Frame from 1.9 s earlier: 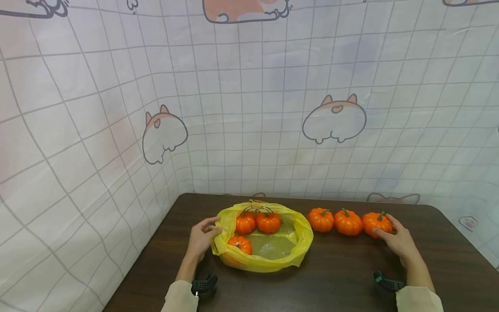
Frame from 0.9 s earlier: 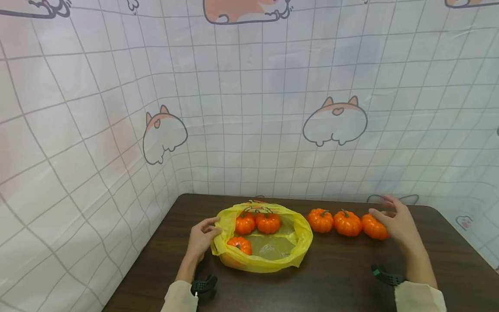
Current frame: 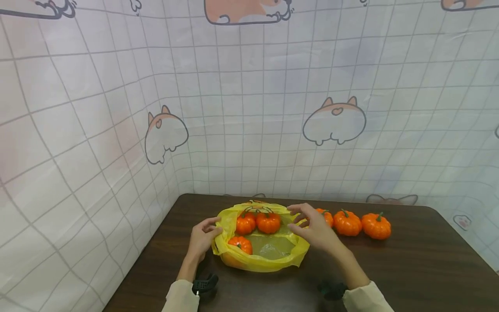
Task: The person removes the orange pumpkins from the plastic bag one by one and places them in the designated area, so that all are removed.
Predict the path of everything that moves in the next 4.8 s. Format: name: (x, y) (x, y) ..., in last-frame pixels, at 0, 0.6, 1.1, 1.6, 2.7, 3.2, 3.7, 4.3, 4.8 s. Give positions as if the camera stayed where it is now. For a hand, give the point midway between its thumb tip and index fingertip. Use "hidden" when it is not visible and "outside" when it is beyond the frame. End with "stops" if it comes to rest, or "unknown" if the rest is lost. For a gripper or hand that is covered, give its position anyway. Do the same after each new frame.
small orange pumpkin: (240, 246) (240, 246) (240, 246) (240, 245) (255, 234) (272, 235) (290, 236) (315, 232) (329, 230)
right hand: (285, 216) (252, 241) (243, 240) (242, 242) (258, 228) (274, 228) (291, 229) (316, 227) (330, 222)

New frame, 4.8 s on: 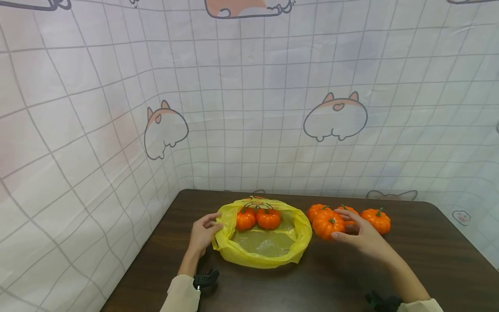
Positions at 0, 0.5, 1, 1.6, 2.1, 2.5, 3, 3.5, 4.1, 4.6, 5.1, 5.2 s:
small orange pumpkin: (328, 225) (335, 230) (338, 233) stops
right hand: (330, 218) (336, 222) (339, 227) (339, 230) (339, 231) (339, 231) (339, 231) (340, 231) (333, 220) (285, 232) (268, 219) (266, 218)

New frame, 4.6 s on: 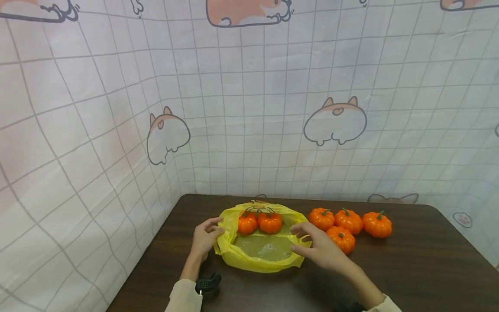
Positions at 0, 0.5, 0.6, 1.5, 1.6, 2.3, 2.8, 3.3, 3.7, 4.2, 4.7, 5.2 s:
small orange pumpkin: (270, 223) (270, 223) (270, 221) (269, 229) (268, 229) (267, 232) (267, 232) (272, 234) (278, 236) (292, 234) (306, 235) (321, 239)
right hand: (287, 235) (270, 222) (268, 222) (269, 224) (270, 225) (268, 227) (268, 227) (273, 228) (281, 229) (293, 229) (308, 230) (322, 232)

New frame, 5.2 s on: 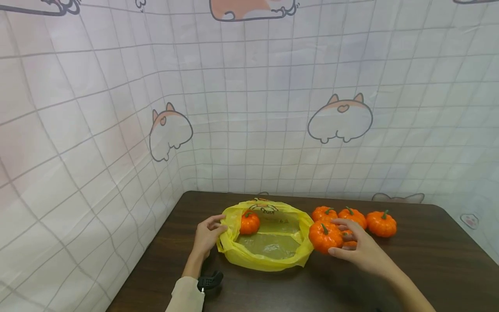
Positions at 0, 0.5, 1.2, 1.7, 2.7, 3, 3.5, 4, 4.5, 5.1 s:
small orange pumpkin: (325, 237) (344, 230) (366, 229) (372, 233) (375, 242) stops
right hand: (326, 230) (344, 223) (365, 221) (373, 227) (375, 236) (375, 236) (377, 235) (371, 223) (328, 228) (274, 223)

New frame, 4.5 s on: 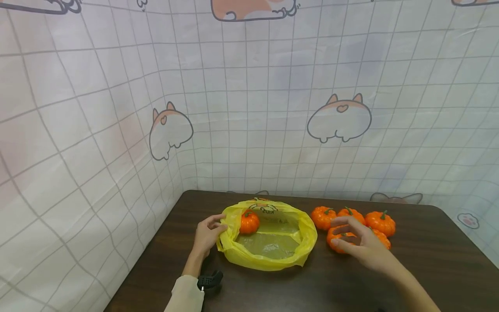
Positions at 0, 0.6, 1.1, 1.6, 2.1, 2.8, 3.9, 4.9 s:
small orange pumpkin: (249, 222) (249, 222) (249, 222) (250, 222) (249, 226) (256, 227) (282, 230) (313, 239)
right hand: (327, 228) (274, 222) (253, 221) (249, 219) (248, 221) (256, 221) (282, 225) (312, 233)

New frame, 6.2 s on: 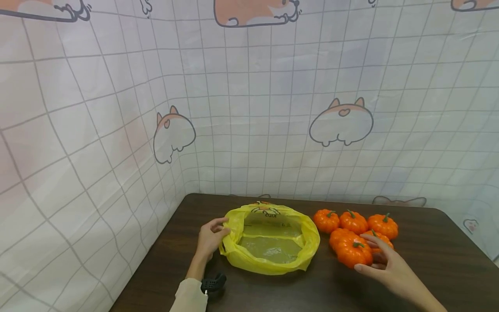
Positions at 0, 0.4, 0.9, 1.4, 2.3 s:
small orange pumpkin: (354, 251) (363, 256) (369, 261) (371, 266) (368, 267)
right hand: (353, 245) (362, 249) (368, 254) (370, 259) (370, 263)

